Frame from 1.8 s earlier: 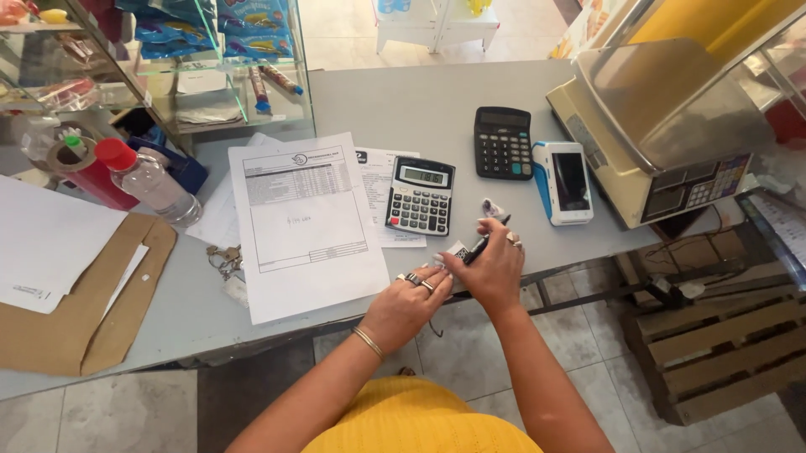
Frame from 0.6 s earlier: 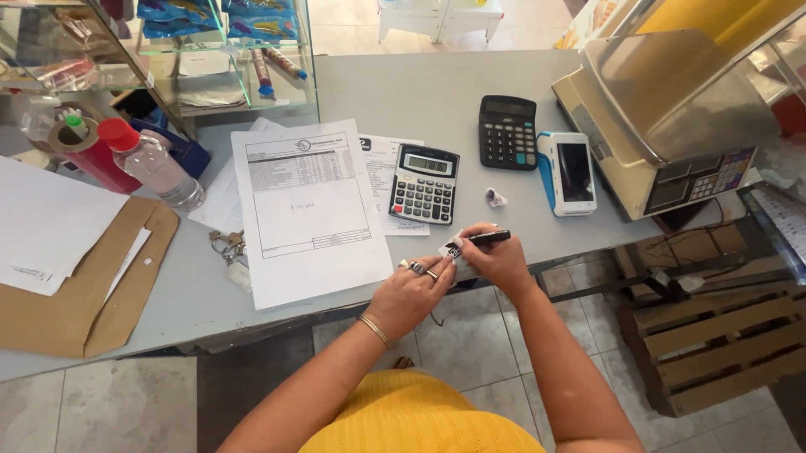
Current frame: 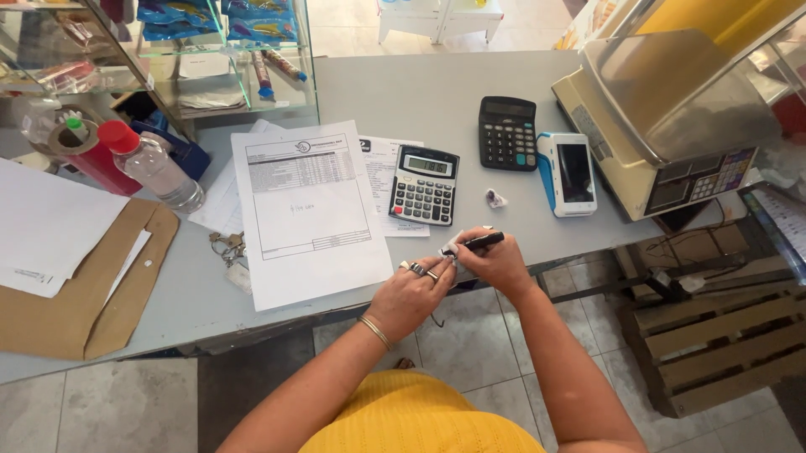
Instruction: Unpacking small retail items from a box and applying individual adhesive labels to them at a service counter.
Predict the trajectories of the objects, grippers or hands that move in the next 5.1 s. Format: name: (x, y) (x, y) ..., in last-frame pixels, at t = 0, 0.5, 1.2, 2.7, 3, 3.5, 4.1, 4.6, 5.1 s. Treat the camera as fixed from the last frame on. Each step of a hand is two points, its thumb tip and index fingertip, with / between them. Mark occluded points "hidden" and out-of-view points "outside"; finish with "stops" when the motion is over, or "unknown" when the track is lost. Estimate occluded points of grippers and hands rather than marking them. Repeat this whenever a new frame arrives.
black marker pen: (480, 242) (481, 240) (483, 239) (486, 232) (494, 227) stops
right hand: (455, 246)/(456, 243) (456, 244)/(456, 241) (457, 241)/(459, 238) (462, 233)/(465, 235) (474, 227)/(474, 231) stops

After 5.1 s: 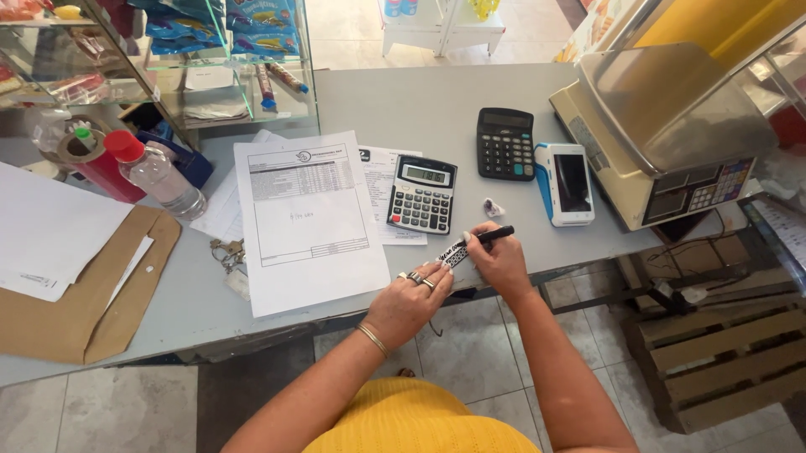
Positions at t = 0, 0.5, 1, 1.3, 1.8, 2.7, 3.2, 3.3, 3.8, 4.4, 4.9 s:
black marker pen: (489, 235) (489, 235) (501, 260) (485, 275) (520, 241) (495, 244) stops
right hand: (469, 236)/(471, 236) (473, 234)/(475, 236) (481, 248)/(476, 242) (475, 270)/(468, 259) (506, 231)/(493, 229) (476, 240)/(477, 245) (482, 239)/(483, 246) stops

